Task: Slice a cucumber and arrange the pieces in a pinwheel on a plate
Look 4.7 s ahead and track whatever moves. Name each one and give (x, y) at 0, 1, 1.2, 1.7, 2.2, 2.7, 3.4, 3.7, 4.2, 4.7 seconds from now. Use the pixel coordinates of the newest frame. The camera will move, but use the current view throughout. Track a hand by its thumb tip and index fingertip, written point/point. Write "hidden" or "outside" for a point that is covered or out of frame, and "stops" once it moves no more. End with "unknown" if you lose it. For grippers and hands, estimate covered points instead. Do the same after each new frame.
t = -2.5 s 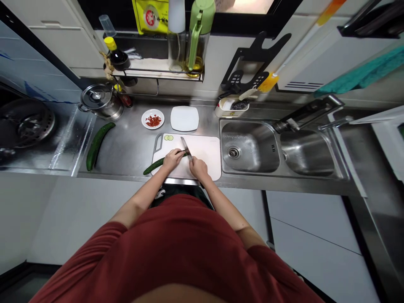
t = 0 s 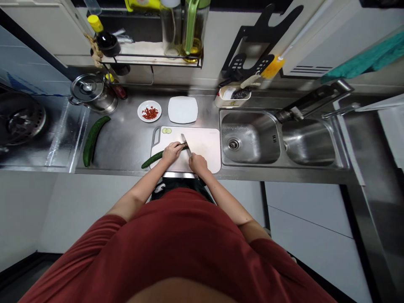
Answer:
right hand: (192, 158)/(191, 158) (190, 154)/(190, 154) (191, 157)/(191, 157) (188, 151)/(187, 150) (190, 156)/(190, 156) (188, 152)/(188, 151) (191, 159)/(191, 158) (189, 154)/(188, 153) (189, 153)/(189, 153) (191, 160)/(191, 160)

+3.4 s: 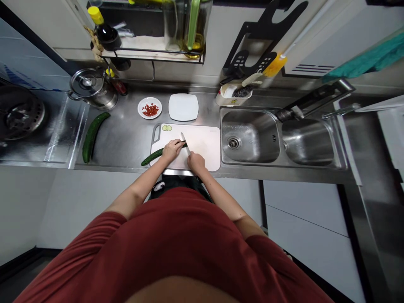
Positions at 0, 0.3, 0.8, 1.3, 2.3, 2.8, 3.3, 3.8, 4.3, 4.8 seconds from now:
kitchen knife with black handle: (187, 146) (186, 142) (185, 141) (187, 147) (186, 143) (188, 150) (186, 145) (185, 141) (189, 152) (192, 153)
right hand: (191, 157)/(191, 156) (189, 152)/(189, 151) (189, 151)/(189, 151) (191, 158)/(191, 158) (190, 153)/(189, 153) (192, 160)/(192, 160) (190, 155)/(190, 155) (189, 151)/(188, 151) (193, 162)/(193, 162) (197, 164)/(197, 163)

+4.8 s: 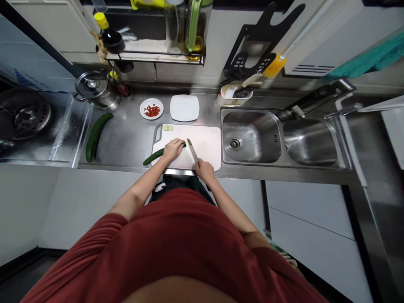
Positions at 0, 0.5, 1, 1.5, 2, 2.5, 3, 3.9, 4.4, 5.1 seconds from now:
kitchen knife with black handle: (193, 152) (198, 149) (199, 151) (200, 151) (202, 151) (203, 151) (202, 151) (211, 139) (195, 140) (188, 143)
thin cucumber slice: (189, 141) (189, 142) (187, 143) (185, 137) (174, 129) stops
left hand: (183, 145)/(185, 142) (175, 139)/(177, 136) (186, 143)/(188, 141) (183, 138)/(184, 136) (172, 130)/(172, 129) (170, 129)/(172, 126) (172, 129)/(173, 130) (173, 142)/(174, 140) (180, 143)/(182, 141) (183, 146)/(186, 143)
right hand: (198, 163)/(198, 163) (205, 157)/(205, 149) (207, 156)/(205, 146) (209, 158)/(209, 148) (212, 159)/(211, 149) (211, 160)/(211, 150) (211, 160)/(211, 150) (209, 148)/(207, 151) (196, 149)/(197, 149) (193, 154)/(193, 153)

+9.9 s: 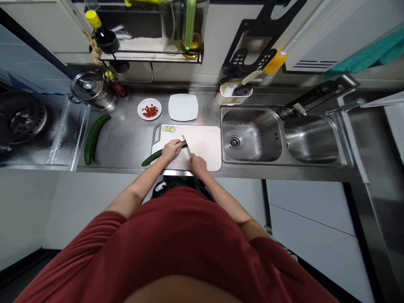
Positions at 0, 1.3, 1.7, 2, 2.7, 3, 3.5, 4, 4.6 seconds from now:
right hand: (192, 160)/(192, 158) (191, 158)/(191, 157) (190, 155)/(190, 154) (190, 153)/(189, 152) (191, 158)/(191, 157) (190, 156)/(190, 155) (189, 152)/(189, 150) (190, 152)/(188, 151) (192, 158)/(191, 156)

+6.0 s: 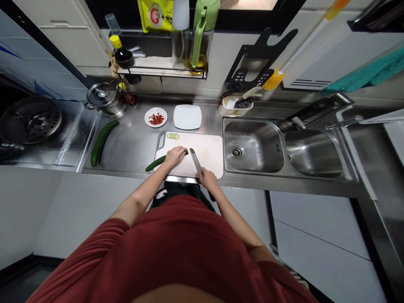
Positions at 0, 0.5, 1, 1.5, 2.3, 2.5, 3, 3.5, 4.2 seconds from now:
kitchen knife with black handle: (196, 162) (201, 157) (201, 159) (203, 159) (206, 159) (206, 158) (209, 153) (196, 152) (190, 152)
thin cucumber slice: (193, 151) (202, 153) (196, 153) (187, 141) (180, 137) stops
left hand: (185, 153)/(187, 151) (177, 144)/(179, 142) (196, 154)/(197, 149) (186, 142)/(185, 141) (179, 137)/(179, 139) (178, 138)/(179, 139) (183, 150)/(183, 149) (185, 153)/(187, 151) (185, 153)/(187, 151)
right hand: (201, 173)/(201, 172) (210, 166)/(209, 158) (206, 164)/(205, 154) (213, 168)/(213, 158) (216, 169)/(215, 159) (215, 169)/(215, 159) (211, 163)/(212, 163) (199, 162)/(200, 161) (194, 162)/(194, 162)

